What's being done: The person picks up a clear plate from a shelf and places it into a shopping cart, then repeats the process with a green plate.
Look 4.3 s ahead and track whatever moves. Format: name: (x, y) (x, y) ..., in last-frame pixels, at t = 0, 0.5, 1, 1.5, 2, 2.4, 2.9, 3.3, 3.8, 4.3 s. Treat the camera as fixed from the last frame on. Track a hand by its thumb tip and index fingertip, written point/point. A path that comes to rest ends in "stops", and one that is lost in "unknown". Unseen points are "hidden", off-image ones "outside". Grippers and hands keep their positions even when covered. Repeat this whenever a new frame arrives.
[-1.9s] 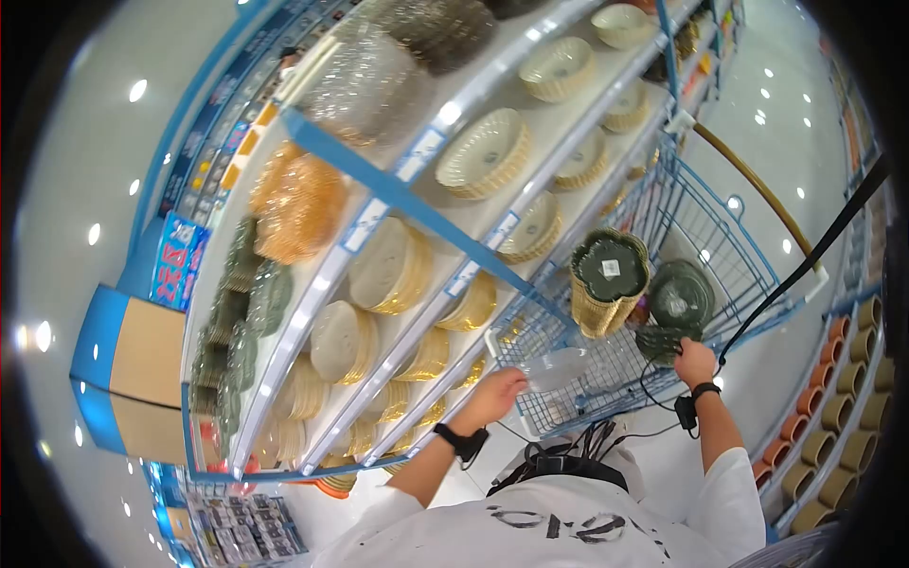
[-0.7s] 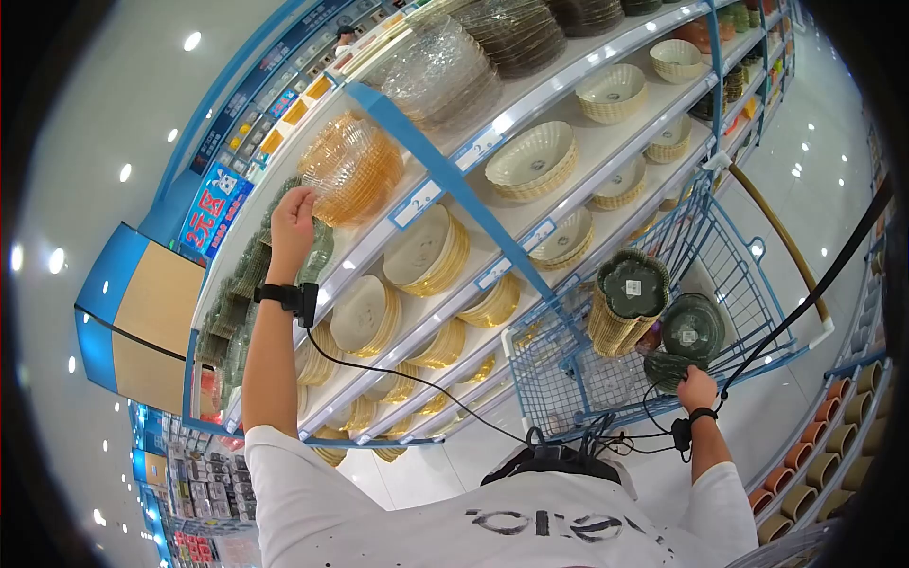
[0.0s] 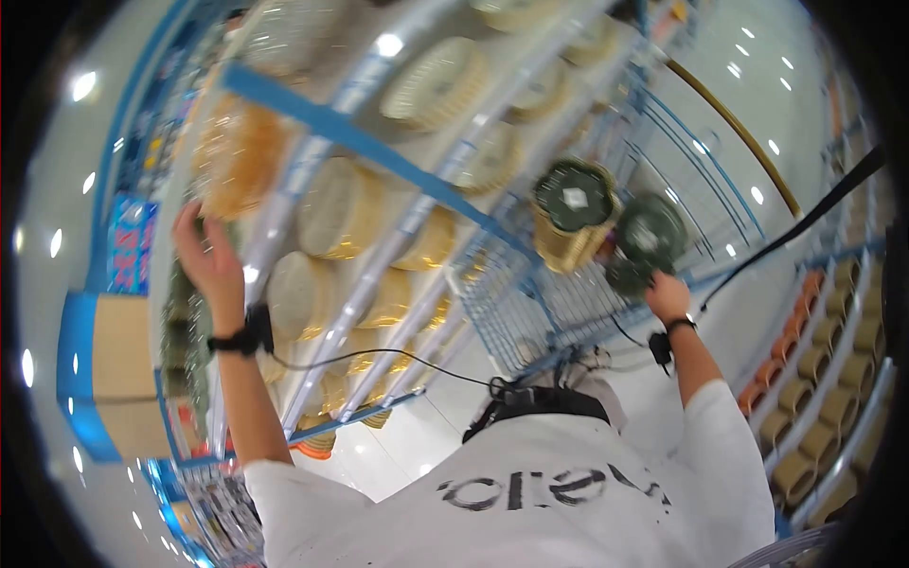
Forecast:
clear ribbed plate: hidden (569, 282) (565, 298) (533, 299) (343, 325) (142, 179) (220, 141) (223, 146) stops
blue wire shopping cart: (604, 248) (615, 233) (611, 242) (607, 233) (606, 240) (607, 240) (606, 237) (603, 240) (601, 239) (609, 244)
left hand: (208, 218)/(198, 202) (554, 311)/(554, 297) (559, 331)/(561, 323) (521, 322)/(519, 321) (297, 373)/(295, 357) (140, 224)/(139, 225) (194, 186)/(196, 186) (187, 187)/(194, 186) (191, 202)/(189, 187) (207, 184)/(208, 179)

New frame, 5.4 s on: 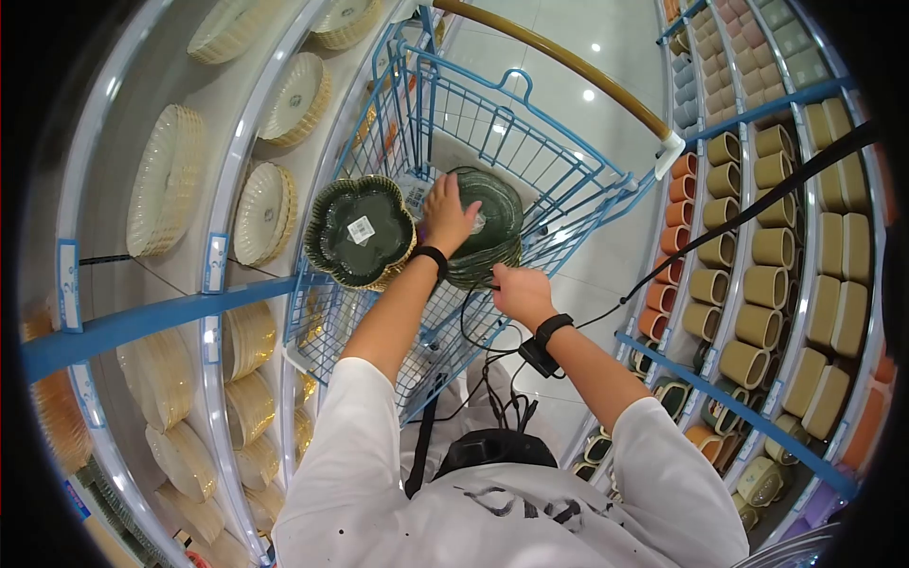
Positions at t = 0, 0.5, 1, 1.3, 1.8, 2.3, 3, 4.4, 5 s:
green translucent oval plate: (483, 213) (483, 212) (470, 207) (481, 235) (504, 207) (412, 394) hidden hidden hidden
blue wire shopping cart: (440, 234) (437, 231) (430, 236) (432, 240) (427, 244) (425, 246) (414, 261) (413, 264) (418, 276)
left hand: (477, 202)/(453, 173) (477, 173)/(452, 161) (480, 208)/(468, 208) (476, 222)/(470, 222) (476, 216)/(474, 213) (350, 412)/(350, 397) unknown

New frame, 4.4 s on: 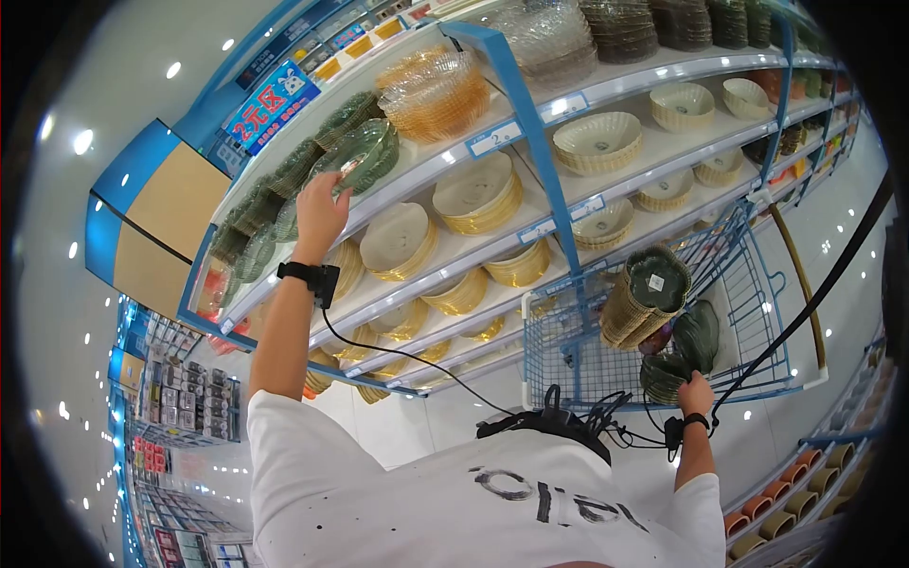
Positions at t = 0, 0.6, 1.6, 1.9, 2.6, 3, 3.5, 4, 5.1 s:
green translucent oval plate: (357, 158) (307, 141) (343, 113) (343, 110) (276, 138) (249, 224) (275, 318) (230, 321) (230, 259)
blue wire shopping cart: (660, 327) (655, 336) (634, 382) (632, 392) (634, 408) (642, 411) (639, 419) (611, 415) (568, 449)
left hand: (348, 188)/(341, 179) (312, 172)/(306, 172) (337, 121)/(337, 117) (338, 124)/(337, 120) (261, 179)/(258, 171) (245, 276)/(239, 267) (270, 362)/(264, 353) (240, 362)/(234, 357) (235, 278)/(230, 267)
right hand: (688, 382)/(693, 380) (678, 396)/(683, 394) (632, 451)/(641, 449) (622, 460)/(630, 460) (616, 463)/(623, 464) (617, 462)/(622, 464) (610, 470)/(615, 469) (595, 470)/(609, 467) (539, 483)/(554, 484)

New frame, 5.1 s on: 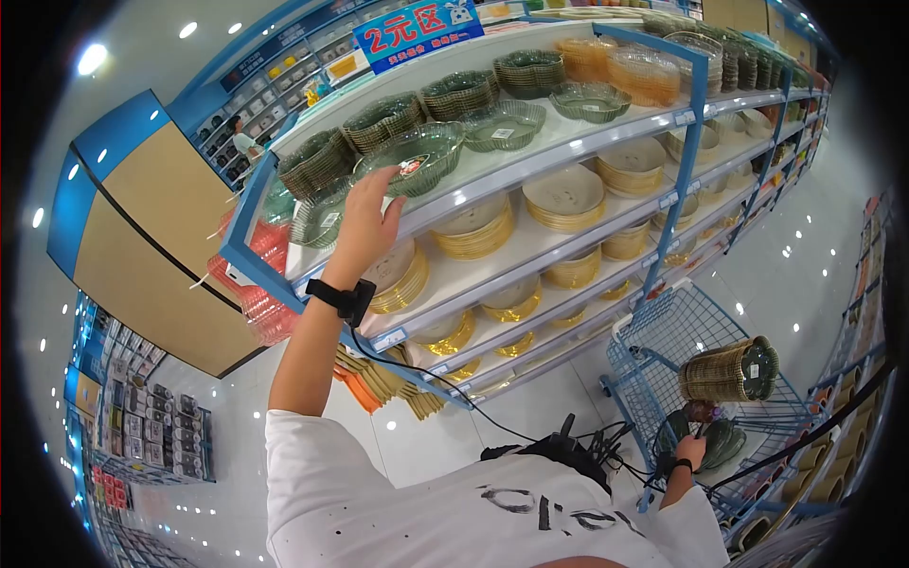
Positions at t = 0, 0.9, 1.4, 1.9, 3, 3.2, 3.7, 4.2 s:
green translucent oval plate: (411, 160) (681, 359) (671, 442) (700, 436) stops
green flower-shaped dish: (760, 369) (760, 369) (760, 369) (760, 369) (753, 327) (658, 233) (514, 128) (509, 126)
blue wire shopping cart: (710, 398) (724, 430) (727, 430) (730, 425) (723, 415) (719, 413) stops
left hand: (401, 198)/(401, 176) (706, 392)/(717, 391) (708, 438)/(710, 440) (738, 445)/(740, 444) (738, 339)/(743, 332) (642, 269)/(653, 255) (526, 123)/(515, 121) (507, 141)/(508, 136)
right hand: (694, 437)/(700, 436) (689, 452)/(690, 454) (686, 454)/(686, 457) (685, 453)/(687, 455) (688, 453)/(690, 453) stops

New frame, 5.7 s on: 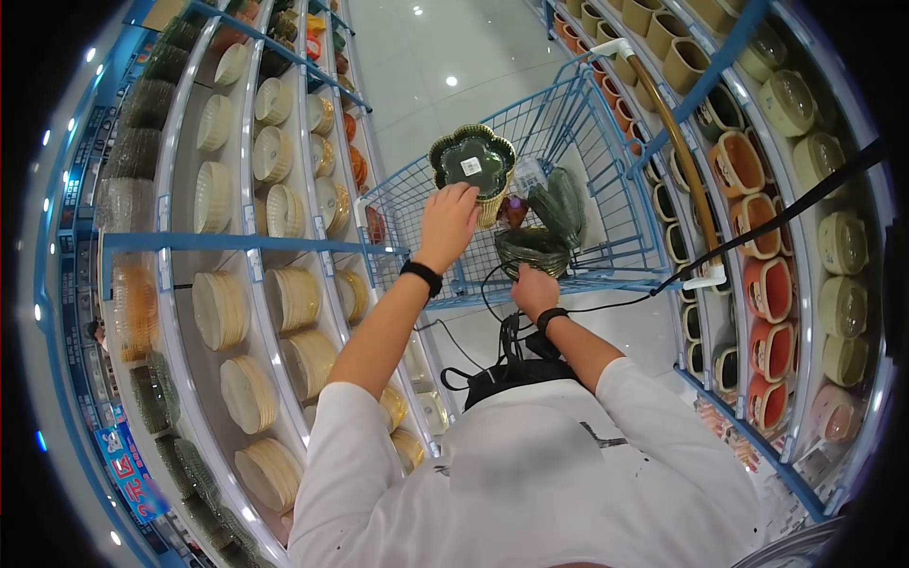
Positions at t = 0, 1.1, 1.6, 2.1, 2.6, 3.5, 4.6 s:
green flower-shaped dish: (473, 163) (474, 114) (473, 123) (412, 118) (129, 399) (161, 384) (161, 384)
green flower-shaped dish: hidden hidden hidden (479, 149) (479, 149) (479, 149) (472, 181)
blue wire shopping cart: (508, 213) (496, 163) (495, 172) (495, 192) (488, 209) (489, 224) (501, 240)
left hand: (475, 205)/(473, 193) (474, 137)/(471, 138) (467, 155)/(470, 151) (392, 150)/(393, 143) (141, 424)/(137, 416) (172, 367)/(163, 364) (460, 218)/(463, 218)
right hand: (518, 283)/(524, 277) (511, 228)/(517, 222) (515, 237)/(519, 232) (514, 254)/(518, 249) (518, 264)/(523, 253) (518, 280)/(522, 272) (527, 300)/(531, 295)

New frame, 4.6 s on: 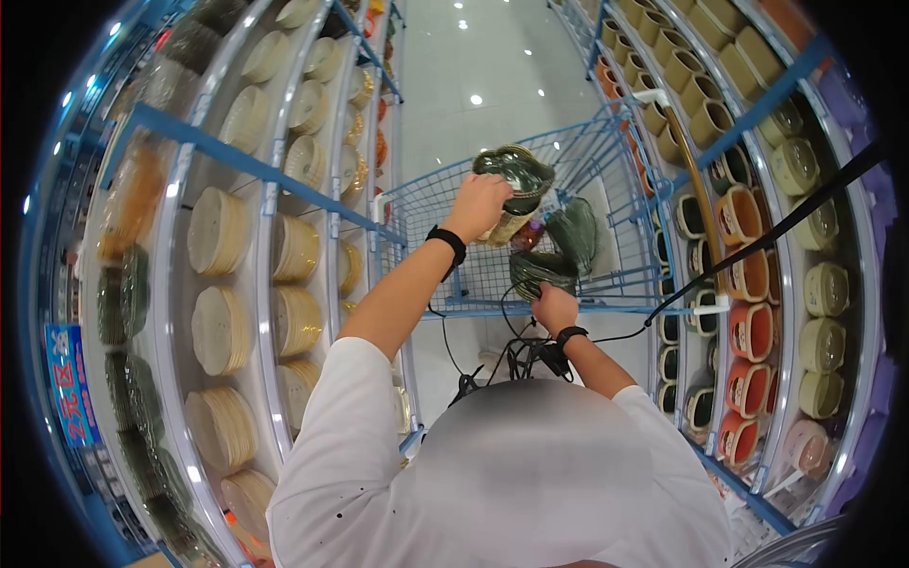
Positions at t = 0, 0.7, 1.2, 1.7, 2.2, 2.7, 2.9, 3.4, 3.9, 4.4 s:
green flower-shaped dish: (513, 173) (512, 176) (506, 151) (168, 343) (115, 302) (133, 278) (132, 287) stops
green flower-shaped dish: hidden hidden (512, 180) (512, 180) (512, 180) (512, 180) (512, 180) (512, 180) (511, 171) (470, 144)
blue wire shopping cart: (525, 234) (528, 229) (524, 230) (505, 237) (508, 239) (511, 236) (516, 232) (532, 225) (535, 226) (517, 240)
left hand: (505, 196)/(508, 198) (510, 212)/(514, 209) (492, 192)/(498, 185) (176, 440)/(159, 435) (109, 336)/(108, 331) (126, 324)/(127, 313) (128, 301)/(119, 287) (503, 216)/(502, 203) (521, 212)/(515, 211) (434, 174)/(436, 175)

